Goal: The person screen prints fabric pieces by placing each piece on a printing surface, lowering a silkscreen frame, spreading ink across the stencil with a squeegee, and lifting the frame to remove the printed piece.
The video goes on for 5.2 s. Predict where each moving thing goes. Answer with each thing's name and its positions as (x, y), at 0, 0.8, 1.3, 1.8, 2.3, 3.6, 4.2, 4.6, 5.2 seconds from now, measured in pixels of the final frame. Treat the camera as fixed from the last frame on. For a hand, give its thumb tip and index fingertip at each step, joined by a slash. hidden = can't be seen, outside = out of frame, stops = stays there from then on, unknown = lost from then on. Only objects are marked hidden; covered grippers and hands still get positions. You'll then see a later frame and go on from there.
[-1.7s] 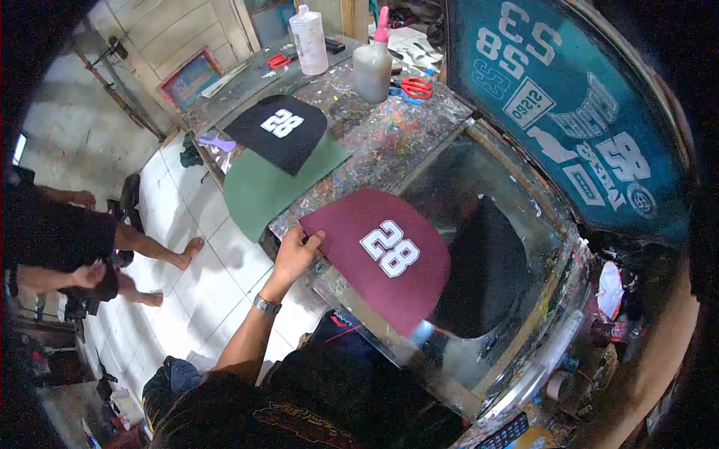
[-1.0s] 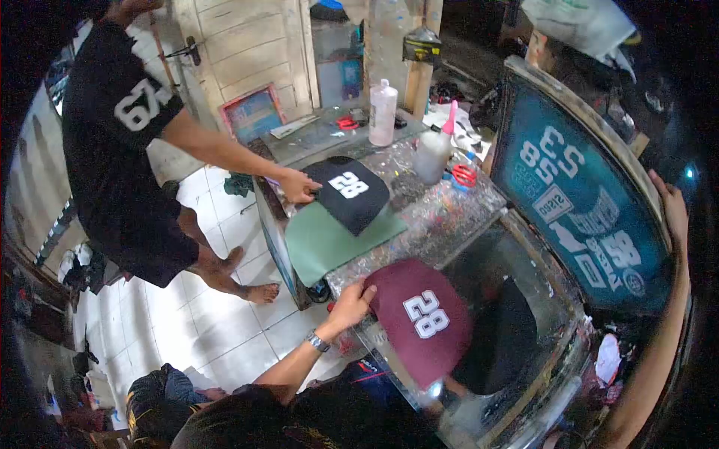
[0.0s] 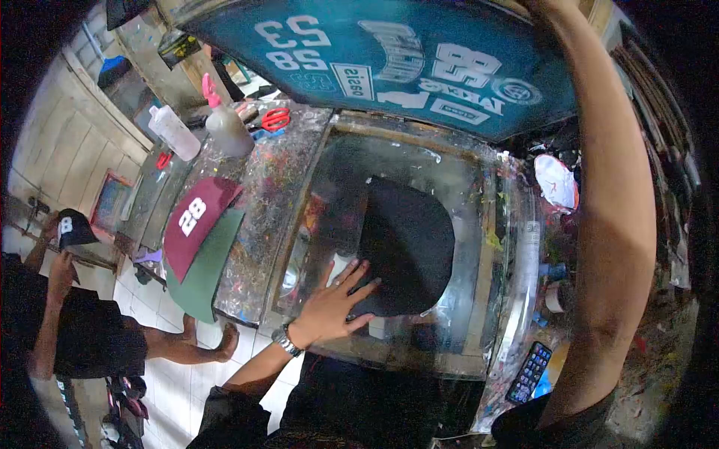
wooden silkscreen frame with teal mesh: (399, 56) (370, 218) (368, 216) (368, 216) (368, 216) (393, 87) (386, 75) (354, 142) (370, 210)
small squeegee: hidden (398, 283) (404, 247) (402, 270) (411, 220) (445, 6) outside (443, 147) (405, 223)
black fabric cap panel: (404, 247) hidden hidden hidden hidden (212, 215) (200, 221) stops
left hand: (372, 315)/(376, 278) (301, 293)/(296, 292) (301, 294)/(300, 294) (302, 294)/(303, 295) (301, 293)/(298, 294) (168, 226)/(165, 226) (366, 314)/(371, 284) (311, 275)/(289, 232) (300, 295)/(299, 297)
right hand: outside (397, 288)/(410, 275) (402, 267)/(413, 249) (402, 270)/(400, 260) (418, 230)/(419, 216) outside/(487, 16) outside (405, 146)/(463, 133) (404, 225)/(414, 218)

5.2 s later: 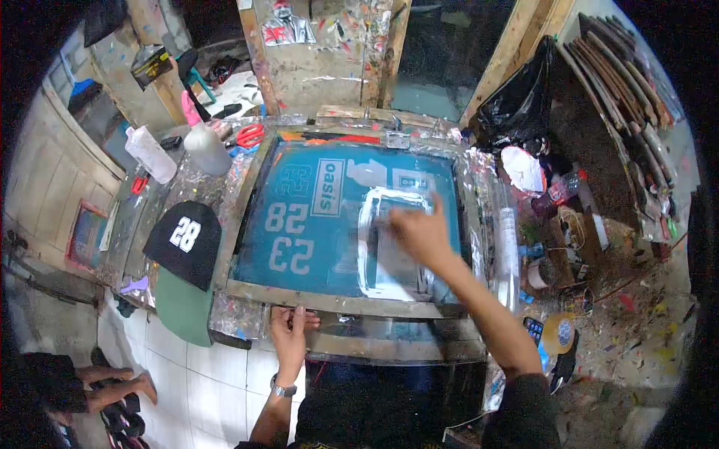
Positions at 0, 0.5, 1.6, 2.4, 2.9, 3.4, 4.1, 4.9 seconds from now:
wooden silkscreen frame with teal mesh: (353, 217) (353, 217) (353, 217) (376, 102) (383, 77) (386, 85) (348, 148) (351, 219)
small squeegee: (391, 222) (399, 189) (382, 293) (438, 25) hidden hidden (434, 119) (393, 211)
black fabric cap panel: (387, 249) (387, 249) (387, 249) (387, 249) (311, 305) (175, 245) stops
left hand: (299, 304)/(298, 307) (302, 307)/(300, 303) (301, 306)/(297, 310) (330, 218)/(319, 213) (262, 332)/(259, 325) (269, 295)/(241, 266) (330, 287)/(301, 241) (292, 304)/(290, 304)
right hand: (391, 225)/(399, 217) (394, 199)/(401, 182) (390, 302)/(396, 283) (419, 23)/(458, 26) outside outside/(438, 12) (401, 121)/(454, 121) (394, 215)/(403, 204)

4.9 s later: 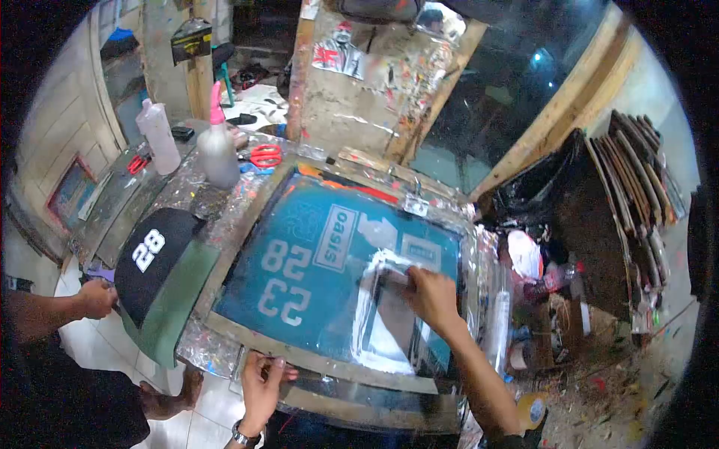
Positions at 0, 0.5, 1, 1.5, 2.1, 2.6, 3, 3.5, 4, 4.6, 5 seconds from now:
wooden silkscreen frame with teal mesh: (346, 275) (346, 275) (346, 275) (346, 275) (392, 214) (416, 153) (408, 149) (419, 144) (366, 282) stops
small squeegee: (402, 281) (403, 259) (405, 283) (386, 359) (511, 205) (519, 158) (522, 126) (523, 92) (405, 342) (412, 262) (391, 344)
black fabric cap panel: (387, 315) (387, 315) (387, 315) (387, 315) (387, 315) (180, 273) (129, 246) stops
left hand: (278, 355)/(274, 353) (280, 356)/(275, 353) (280, 354)/(281, 357) (277, 354)/(274, 351) (370, 262)/(334, 230) (144, 277)/(129, 274) (354, 385)/(358, 345) (357, 381)/(363, 352) (291, 349)/(283, 340) (289, 356)/(283, 357) (289, 357)/(283, 355)
right hand: (403, 284)/(414, 275) (403, 265)/(411, 250) (408, 292)/(411, 279) (394, 362)/(392, 347) (498, 213)/(525, 213) (531, 101)/(554, 156) (527, 86)/(542, 130) (519, 90)/(534, 105) (400, 338)/(423, 327) (408, 272)/(421, 259) (399, 341)/(406, 329)

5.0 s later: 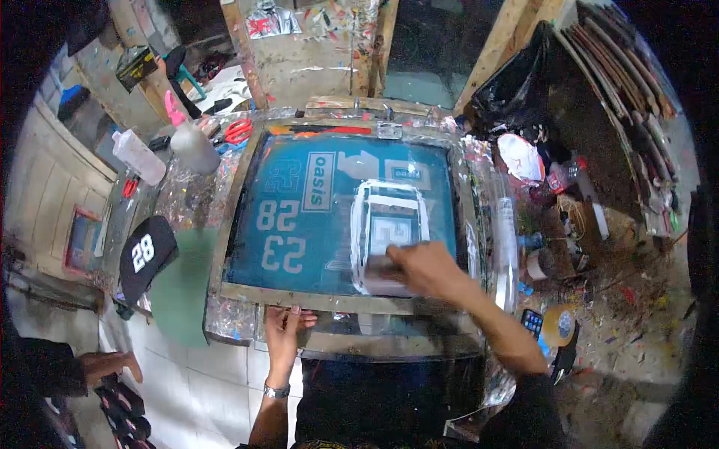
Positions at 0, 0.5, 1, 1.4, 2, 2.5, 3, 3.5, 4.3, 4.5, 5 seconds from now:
wooden silkscreen frame with teal mesh: (345, 213) (345, 213) (356, 187) (371, 89) (361, 76) (373, 72) (325, 158) (343, 212) stops
small squeegee: (385, 269) (385, 277) (408, 197) (431, 15) hidden hidden (424, 158) (389, 263) (379, 230) (384, 264) (388, 275)
maroon fabric cap panel: (384, 244) (384, 244) (384, 244) (384, 244) (171, 297) (178, 293) stops
left hand: (295, 303)/(292, 303) (295, 302)/(295, 302) (259, 255)/(246, 246) (335, 214)/(314, 208) (172, 340)/(157, 347) (361, 311)/(359, 277) (330, 295)/(291, 249) (293, 304)/(286, 307) (293, 302)/(291, 299) (293, 303)/(290, 300) (292, 302)/(298, 307)
right hand: (392, 264)/(397, 251) (392, 271)/(395, 260) (390, 207)/(436, 192) (405, 7)/(455, 16) outside outside/(458, 7) (397, 152)/(438, 132) (387, 253)/(388, 244) (387, 229)/(385, 218) (391, 259)/(388, 245) (391, 275)/(392, 263)

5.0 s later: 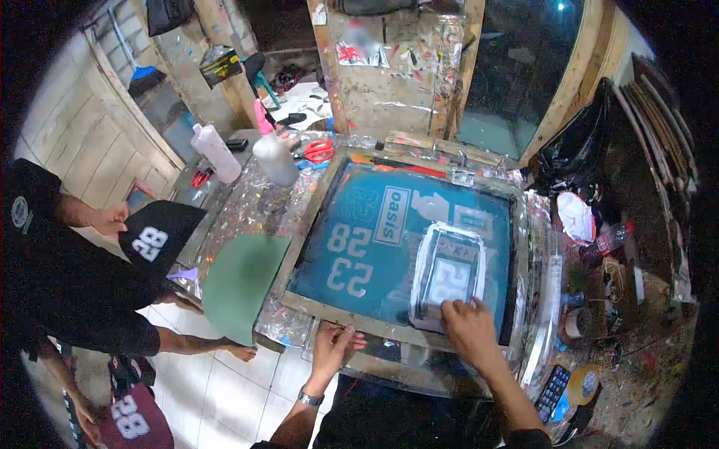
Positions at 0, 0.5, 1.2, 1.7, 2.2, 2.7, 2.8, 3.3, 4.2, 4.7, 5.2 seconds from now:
wooden silkscreen frame with teal mesh: (407, 247) (407, 213) (434, 118) (439, 123) (398, 163) (411, 251) (413, 249) (413, 249) (413, 249) (442, 150) (432, 120)
small squeegee: (444, 313) (489, 249) hidden hidden (517, 132) (450, 316) (446, 309) (447, 293) (445, 320) (518, 121) hidden
maroon fabric cap panel: (439, 296) (439, 296) (233, 247) (229, 242) stops
maroon fabric cap panel: hidden hidden (441, 283) (441, 283) (441, 283) (441, 283) (441, 283) (441, 283) (441, 283) (441, 283) (231, 289)
left hand: (350, 322)/(354, 328) (352, 280)/(334, 269) (200, 265)/(194, 265) (414, 342)/(418, 309) (405, 331)/(398, 290) (350, 322)/(345, 323) (349, 323)/(344, 326) (349, 323)/(348, 323) (342, 322)/(341, 324) (416, 242)/(394, 221) (211, 322)/(216, 317)
right hand: (447, 314)/(449, 303) (467, 256)/(504, 244) (500, 45)/(529, 51) (496, 44)/(536, 74) (496, 138)/(532, 130) (453, 323)/(464, 310) (454, 308)/(462, 297) (452, 295)/(455, 287) (452, 323)/(459, 311) (500, 125)/(535, 126) (501, 42)/(520, 42)

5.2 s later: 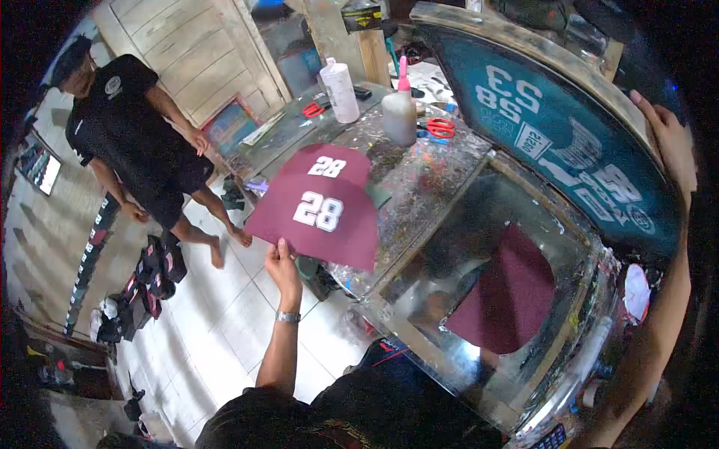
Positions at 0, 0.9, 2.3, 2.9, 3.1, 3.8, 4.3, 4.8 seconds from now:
wooden silkscreen frame with teal mesh: (556, 140) (576, 180) (506, 251) (506, 251) (524, 243) (581, 171) (578, 151) (569, 216)
small squeegee: hidden hidden (519, 287) (502, 326) (538, 310) hidden hidden (628, 191)
maroon fabric cap panel: (317, 216) (177, 296) (177, 296) (177, 296) (177, 296) (177, 296) hidden hidden
maroon fabric cap panel: (506, 292) (506, 292) (506, 292) (506, 292) (506, 292) (379, 216) (356, 186) (356, 186)
left hand: (283, 238)/(289, 235) (468, 338)/(486, 304) (414, 285)/(411, 286) (411, 286)/(407, 287) (411, 254)/(411, 256) (337, 190)/(328, 180) (469, 337)/(485, 309) (488, 298)/(486, 248)
right hand: (634, 96)/(646, 104) (639, 128)/(651, 145) (526, 287)/(534, 279) (499, 336)/(518, 321) (534, 308)/(561, 306) (640, 124)/(651, 168) (640, 111)/(659, 141) (619, 190)/(640, 201)

